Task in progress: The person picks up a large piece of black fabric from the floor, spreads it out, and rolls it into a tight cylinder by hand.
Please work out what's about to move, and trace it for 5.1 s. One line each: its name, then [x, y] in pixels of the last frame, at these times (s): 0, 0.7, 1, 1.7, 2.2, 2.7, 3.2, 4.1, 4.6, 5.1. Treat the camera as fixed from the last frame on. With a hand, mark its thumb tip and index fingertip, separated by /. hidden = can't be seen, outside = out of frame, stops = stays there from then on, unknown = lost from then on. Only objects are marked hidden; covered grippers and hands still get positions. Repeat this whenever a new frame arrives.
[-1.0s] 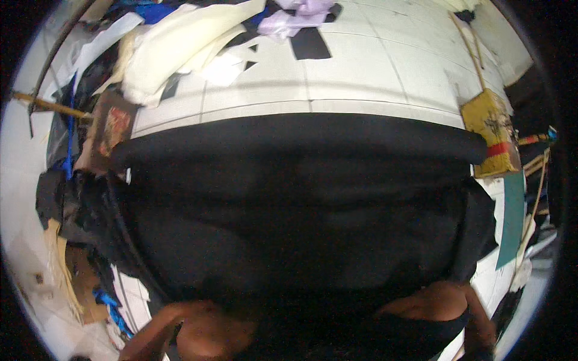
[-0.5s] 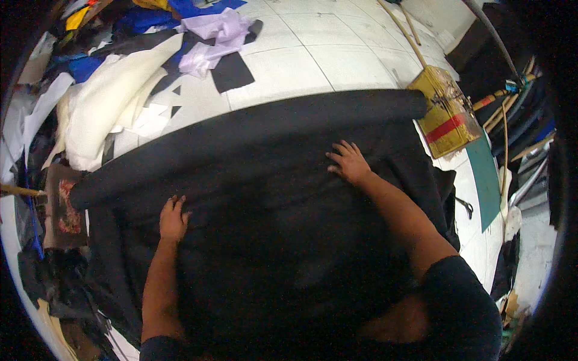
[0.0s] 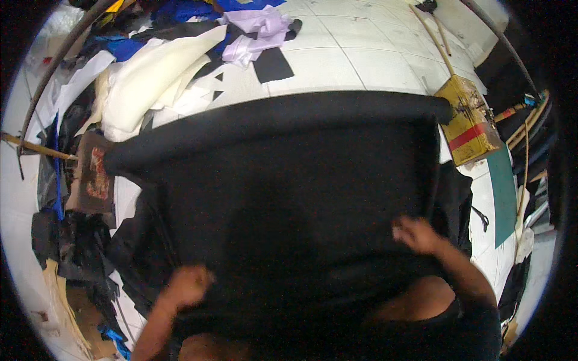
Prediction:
large black fabric on a roll: [289, 203] [301, 197] [296, 188] [297, 252] [300, 248] [302, 274] [301, 246] [304, 251] [310, 213] [294, 234]
left hand: [208, 280]/[207, 279] [226, 189]/[219, 165] [201, 150]/[197, 154] outside [205, 201]/[201, 193] outside [228, 205]/[219, 187] [226, 340]/[223, 340] [215, 178]/[210, 176] [197, 323]/[197, 319]
right hand: [395, 234]/[399, 229] [349, 171]/[346, 143] [350, 138]/[348, 131] [431, 332]/[439, 328] [358, 171]/[357, 158] outside/[428, 354] [353, 176]/[352, 150] [429, 309]/[428, 303] [356, 136]/[357, 129] [435, 269]/[440, 266]

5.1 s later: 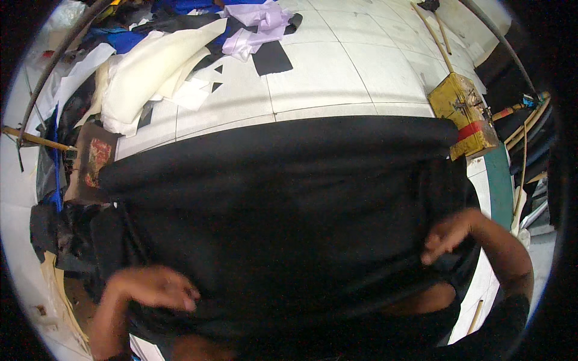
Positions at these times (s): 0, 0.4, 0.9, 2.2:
large black fabric on a roll: [289, 221] [284, 207] [282, 209] [290, 246]
left hand: [193, 307]/[193, 303] [217, 185]/[212, 173] [183, 230]/[180, 219] [198, 346]/[194, 342]
right hand: [430, 262]/[435, 260] [361, 165]/[361, 143] [413, 193]/[410, 177] [422, 299]/[414, 276]

